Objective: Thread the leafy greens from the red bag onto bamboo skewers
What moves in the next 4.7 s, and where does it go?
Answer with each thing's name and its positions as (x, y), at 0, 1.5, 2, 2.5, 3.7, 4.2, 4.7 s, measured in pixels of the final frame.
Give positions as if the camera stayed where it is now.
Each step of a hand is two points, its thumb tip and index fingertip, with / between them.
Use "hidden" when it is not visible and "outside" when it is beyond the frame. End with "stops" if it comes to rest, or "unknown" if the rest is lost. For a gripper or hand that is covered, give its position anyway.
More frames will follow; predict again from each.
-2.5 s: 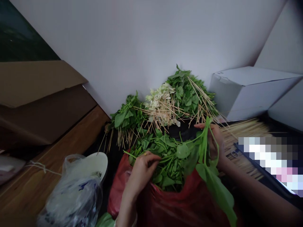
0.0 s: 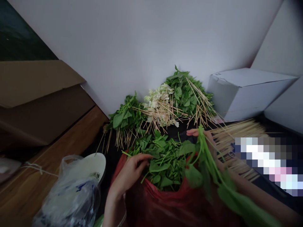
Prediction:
bamboo skewer with leafy greens: (205, 154) (165, 157) (165, 156) (165, 156) (160, 152) (145, 144) (126, 110)
left hand: (147, 162)/(154, 158) (157, 154)/(156, 151) (156, 153)/(155, 153) (157, 155)/(156, 154) (159, 158)/(160, 155) (129, 156)/(145, 153) (141, 157)/(151, 154)
right hand: (198, 139)/(191, 135) (179, 153)/(175, 156) (179, 153)/(175, 155) (179, 154)/(174, 156) (181, 149)/(175, 147) (189, 133)/(182, 132) (166, 108)/(163, 111)

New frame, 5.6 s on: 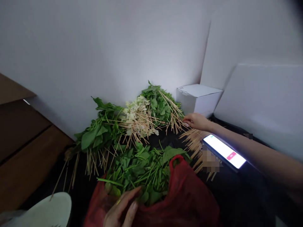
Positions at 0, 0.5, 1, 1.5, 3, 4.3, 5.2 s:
bamboo skewer: hidden (193, 132) (185, 134) (176, 158) (184, 149) (180, 160) (179, 153)
right hand: (185, 121)/(183, 124) (178, 139)/(177, 135) (174, 138)/(173, 138) (153, 170)/(149, 169) (162, 155)/(157, 152) (159, 182)/(158, 184) (161, 158)/(160, 159)

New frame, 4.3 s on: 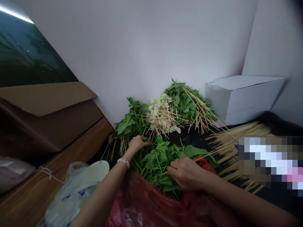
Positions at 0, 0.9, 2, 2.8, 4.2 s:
bamboo skewer: (199, 158) (198, 150) (199, 151) (199, 149) (198, 156)
dark green leaf with short stalk: hidden hidden hidden (169, 161) (121, 206)
right hand: (173, 174)/(173, 175) (176, 150)/(176, 152) (176, 152)/(175, 150) (175, 155)/(178, 153) (172, 163)/(174, 164)

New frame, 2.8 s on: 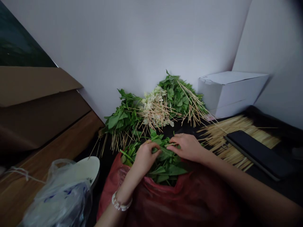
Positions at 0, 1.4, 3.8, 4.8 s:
bamboo skewer: (192, 141) (191, 147) (185, 143) (144, 144)
red plastic bag of greens: (163, 188) (163, 188) (163, 188) (157, 192)
dark green leaf with short stalk: (163, 153) (114, 201) hidden hidden
left hand: (160, 151)/(162, 151) (115, 189)/(120, 183) (136, 221)/(140, 191) (107, 188)/(108, 192)
right hand: (169, 147)/(172, 145) (166, 155)/(168, 156) (161, 160)/(162, 159) (131, 172)/(118, 158)

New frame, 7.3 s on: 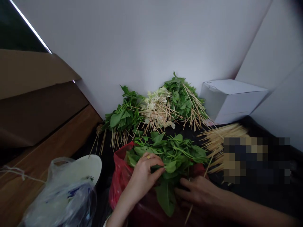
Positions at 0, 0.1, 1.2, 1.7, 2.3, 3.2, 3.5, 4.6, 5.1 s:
bamboo skewer: (200, 188) (202, 189) (201, 161) (199, 171) (196, 150) (188, 188) (196, 190) (196, 181) (157, 156)
red plastic bag of greens: (163, 183) (163, 184) (166, 188) (166, 188) (166, 188) (162, 186) (166, 187) (166, 193) (165, 188)
bunch of pale green leaves: (168, 165) (162, 151) (115, 175) (142, 167) (130, 154) hidden hidden hidden hidden
broad green leaf: hidden hidden hidden hidden hidden hidden (165, 217) (150, 177) hidden
left hand: (163, 167)/(163, 167) (150, 156)/(150, 158) (120, 171)/(127, 165) (134, 166)/(138, 163) (136, 147)/(144, 144) unknown
right hand: (183, 203)/(177, 194) (185, 201)/(178, 190) (184, 168)/(177, 163) (180, 178)/(175, 180) (172, 146)/(161, 140) (169, 204)/(169, 198) outside (175, 184)/(173, 182) (144, 169)/(142, 173)

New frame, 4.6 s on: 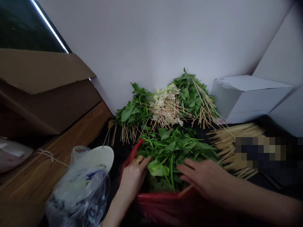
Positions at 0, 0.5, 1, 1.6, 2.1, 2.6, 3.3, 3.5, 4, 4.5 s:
bamboo skewer: (204, 175) (164, 150) (182, 134) (196, 136) (200, 138) (200, 143) (209, 146) (213, 148) (212, 151) (208, 153)
thick green stem: hidden hidden (159, 161) (159, 161) (167, 147) (160, 142) (164, 147) (157, 150) (156, 153) (159, 154)
right hand: (183, 175)/(181, 174) (152, 161)/(150, 164) (161, 141)/(163, 142) (174, 135)/(173, 139) (180, 139)/(180, 144) (176, 144)/(173, 145) (185, 143)/(171, 139) (184, 146)/(170, 141) (182, 153)/(167, 149) (184, 156)/(168, 151)

